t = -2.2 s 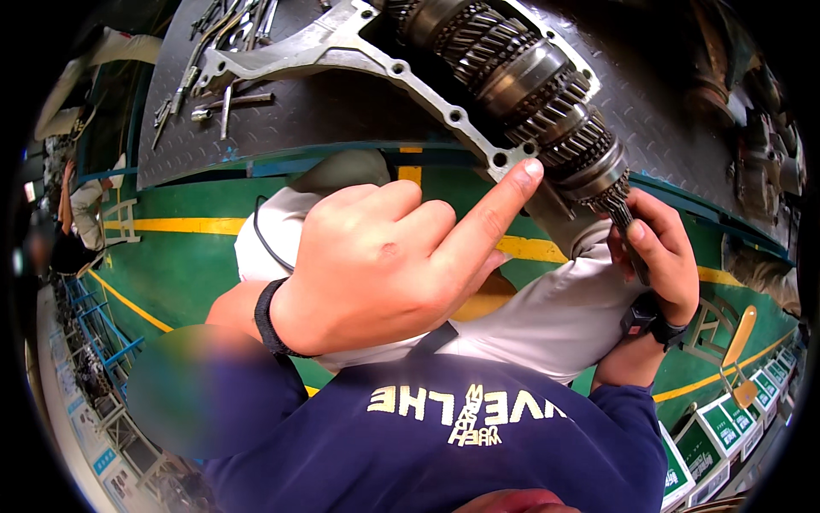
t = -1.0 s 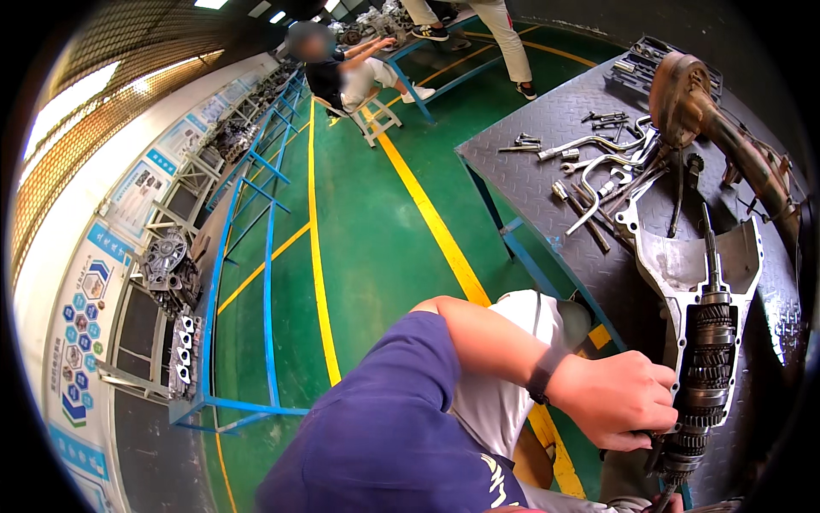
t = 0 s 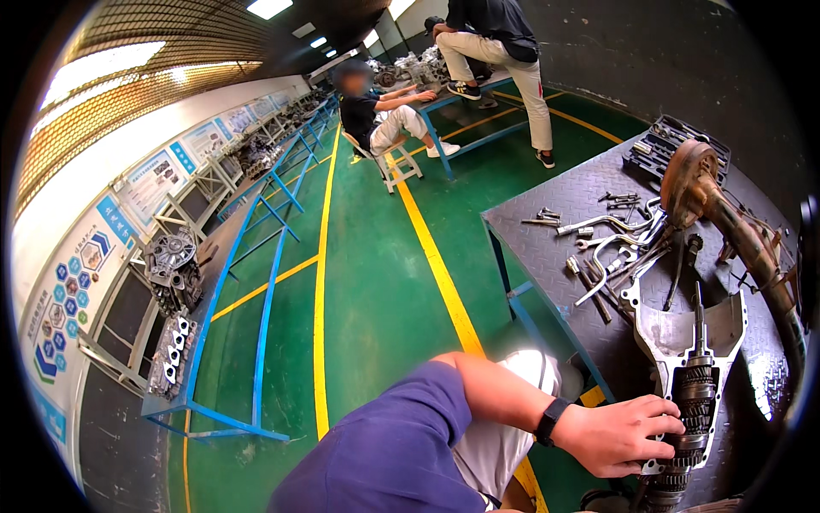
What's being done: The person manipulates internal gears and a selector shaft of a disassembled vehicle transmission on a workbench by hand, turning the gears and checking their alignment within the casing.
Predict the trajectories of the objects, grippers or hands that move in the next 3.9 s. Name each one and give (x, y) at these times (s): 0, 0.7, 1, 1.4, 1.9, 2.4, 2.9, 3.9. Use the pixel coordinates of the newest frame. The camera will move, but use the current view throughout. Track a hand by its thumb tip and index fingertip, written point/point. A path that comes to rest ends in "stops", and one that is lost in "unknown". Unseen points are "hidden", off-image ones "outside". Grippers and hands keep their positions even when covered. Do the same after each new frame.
transmission gear shaft: (693, 413) (692, 413) (695, 417) (692, 414) (686, 414) (683, 424) stops
left hand: (630, 470)/(667, 455) (625, 477)/(659, 462) (626, 472)/(659, 456) (661, 364)/(677, 311) (649, 389)/(672, 342) (645, 384)/(671, 348) (645, 384)/(671, 348) (686, 351)/(696, 313)

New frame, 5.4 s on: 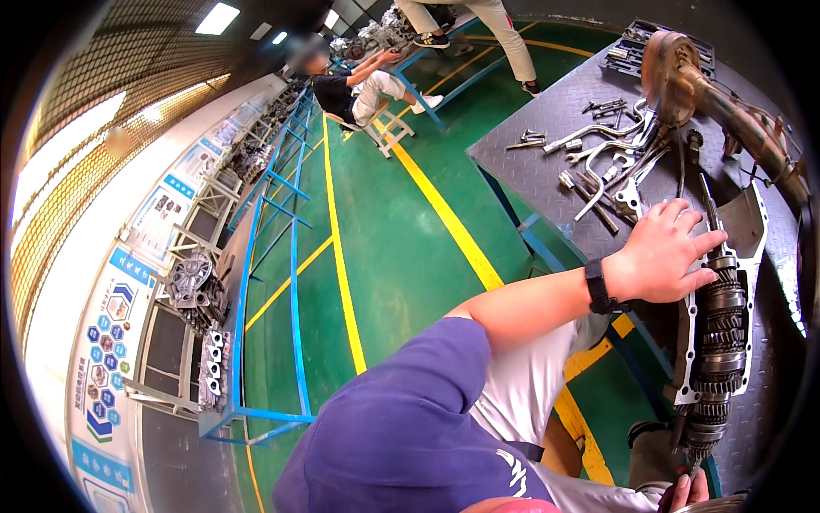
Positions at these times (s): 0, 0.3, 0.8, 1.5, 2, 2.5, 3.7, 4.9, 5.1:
right hand: (675, 485)/(681, 475) (674, 490)/(677, 476) (681, 477)/(683, 466) (681, 491)/(676, 478) (684, 501)/(677, 485) (676, 496)/(681, 486) (665, 494)/(672, 491) (670, 502)/(708, 468) (666, 500)/(697, 471)

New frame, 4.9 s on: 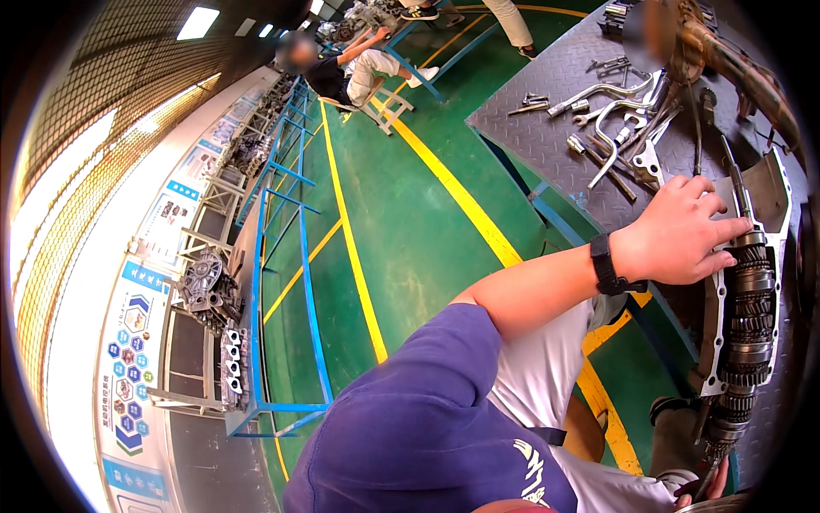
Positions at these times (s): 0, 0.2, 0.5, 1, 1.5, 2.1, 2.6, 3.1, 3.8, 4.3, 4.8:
right hand: (689, 497)/(728, 458) (685, 494)/(718, 461) (700, 472)/(726, 450) (705, 451)/(727, 440) (705, 452)/(731, 436) (705, 482)/(723, 470) (709, 475)/(715, 465) (709, 474)/(718, 463) (707, 475)/(710, 466) (706, 475)/(713, 464) (719, 478)/(708, 464)

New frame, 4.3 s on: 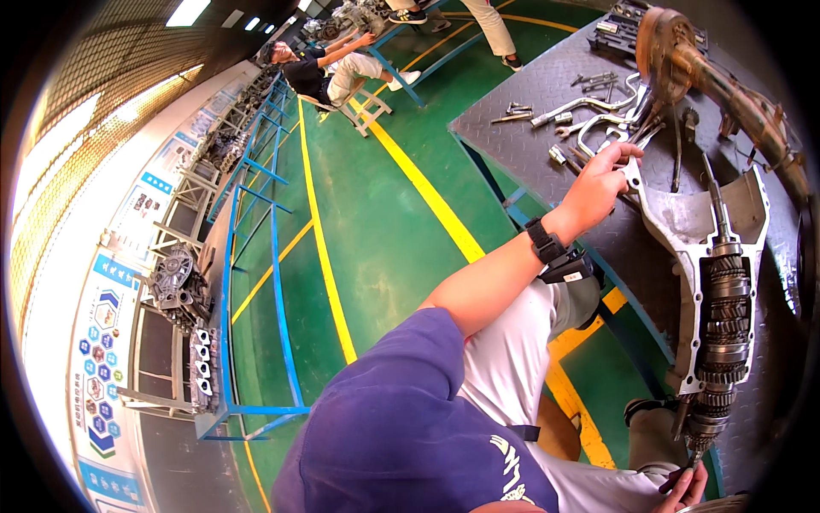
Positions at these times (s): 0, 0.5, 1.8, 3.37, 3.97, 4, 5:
transmission gear shaft: (728, 331) (726, 327) (727, 331) (741, 319) (748, 314) (748, 309) (730, 333)
left hand: (622, 184)/(643, 159) (626, 175)/(642, 156) (624, 172)/(642, 156) (368, 282)/(404, 245) (621, 393)/(621, 390) (618, 393)/(620, 391) outside
right hand: (687, 470)/(693, 460) (701, 472)/(688, 460) (695, 474)/(667, 479) (732, 419)/(717, 423) (726, 427)/(710, 428) (727, 430)/(711, 429) (707, 444)/(697, 438)

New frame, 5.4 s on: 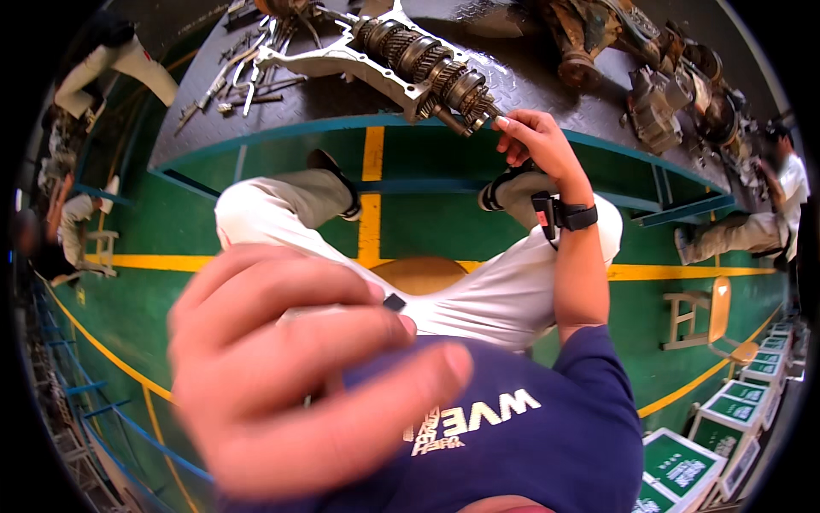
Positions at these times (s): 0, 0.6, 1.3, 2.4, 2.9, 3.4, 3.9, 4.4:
transmission gear shaft: (423, 59) (434, 58) (430, 65) (378, 57) (420, 60) (423, 56) (422, 58) (421, 65)
left hand: (437, 391)/(451, 336) (401, 212)/(409, 203) (267, 114)/(285, 95) (393, 193)/(395, 191) (396, 200)/(397, 196) stops
right hand: (517, 120)/(509, 132) (487, 119)/(508, 120) (496, 109)/(510, 97) (481, 110)/(498, 98) (486, 114)/(510, 96) (482, 111)/(503, 96) (487, 98)/(493, 102) (550, 97)/(533, 104)

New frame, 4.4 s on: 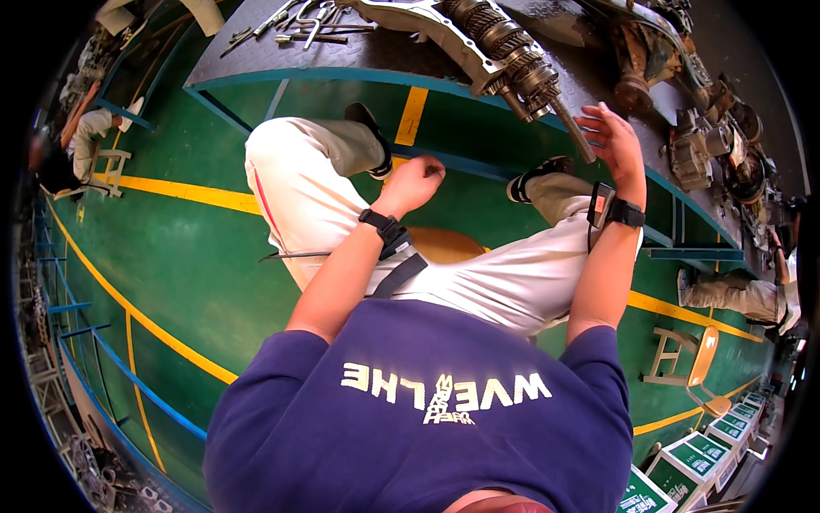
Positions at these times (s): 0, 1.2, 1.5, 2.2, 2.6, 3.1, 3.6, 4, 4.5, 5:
transmission gear shaft: (504, 40) (504, 40) (504, 40) (504, 40) (504, 40) (504, 40) (515, 45) (519, 52) (497, 39) (485, 34)
left hand: (439, 175)/(437, 170) (446, 183)/(444, 177) (432, 181)/(433, 176) (439, 186)/(438, 181) (448, 191)/(446, 184) (451, 192)/(447, 186) (452, 196)/(448, 189) (453, 195)/(450, 187) (461, 196)/(459, 193) (461, 198)/(459, 194)
right hand: (602, 106)/(583, 109) (562, 114)/(542, 118) (538, 119)/(525, 117) (513, 152)/(520, 146) (509, 165)/(516, 154) (524, 150)/(530, 150) (594, 134)/(565, 151) (566, 132)/(568, 134) (592, 130)/(576, 148) (592, 127)/(579, 145)

